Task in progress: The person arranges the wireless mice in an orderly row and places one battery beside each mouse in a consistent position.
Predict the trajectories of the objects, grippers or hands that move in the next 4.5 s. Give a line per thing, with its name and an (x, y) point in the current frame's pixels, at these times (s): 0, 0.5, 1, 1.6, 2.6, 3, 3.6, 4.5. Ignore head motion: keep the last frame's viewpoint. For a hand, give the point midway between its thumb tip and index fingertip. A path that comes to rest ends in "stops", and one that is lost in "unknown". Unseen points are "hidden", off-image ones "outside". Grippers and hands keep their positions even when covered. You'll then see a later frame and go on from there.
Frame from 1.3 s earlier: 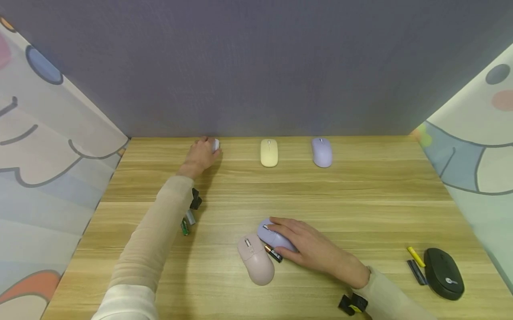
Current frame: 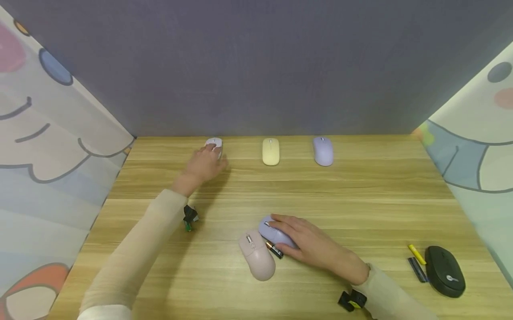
left hand: (220, 153) (224, 172) (234, 192) (248, 230) (264, 262) stops

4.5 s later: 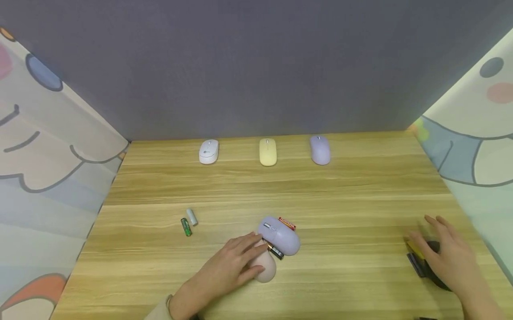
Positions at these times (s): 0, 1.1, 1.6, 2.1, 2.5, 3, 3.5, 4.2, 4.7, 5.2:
black wireless mouse: (439, 265) (440, 262) (437, 256) (417, 229) (395, 207) (367, 194) (344, 189) (333, 186) (329, 184) (327, 184)
right hand: (430, 228) (442, 248) (439, 243) (417, 216) (392, 194) (364, 182) (341, 178) (330, 175) (326, 174) (325, 175)

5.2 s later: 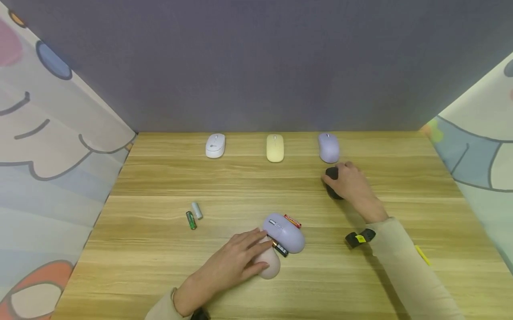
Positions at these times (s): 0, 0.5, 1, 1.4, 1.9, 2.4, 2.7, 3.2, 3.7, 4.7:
right hand: (333, 173) (333, 173) (333, 173) (319, 182) (296, 200) (281, 223) (277, 233) (277, 236) (276, 235) (280, 231)

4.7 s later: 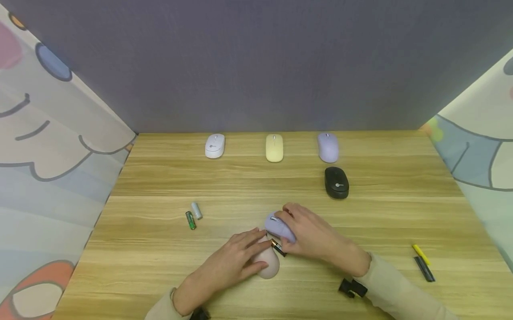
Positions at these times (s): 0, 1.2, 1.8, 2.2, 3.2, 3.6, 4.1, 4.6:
lavender wireless mouse: (285, 228) (290, 193) (287, 183) (281, 179) (277, 180) stops
right hand: (279, 230) (287, 193) (284, 181) (281, 177) (275, 175) stops

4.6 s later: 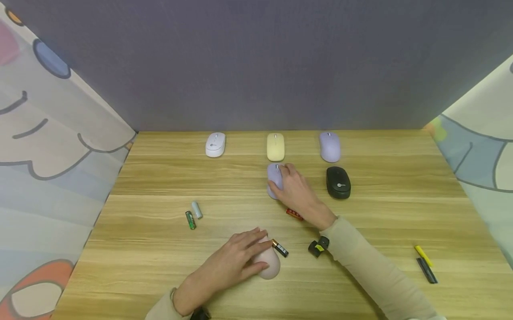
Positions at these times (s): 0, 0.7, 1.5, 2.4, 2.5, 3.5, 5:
pale pink wireless mouse: (263, 256) (263, 256) (263, 257) (247, 252) (246, 251) (240, 242) (210, 183)
right hand: (275, 174) (287, 174) (324, 177) (331, 180) stops

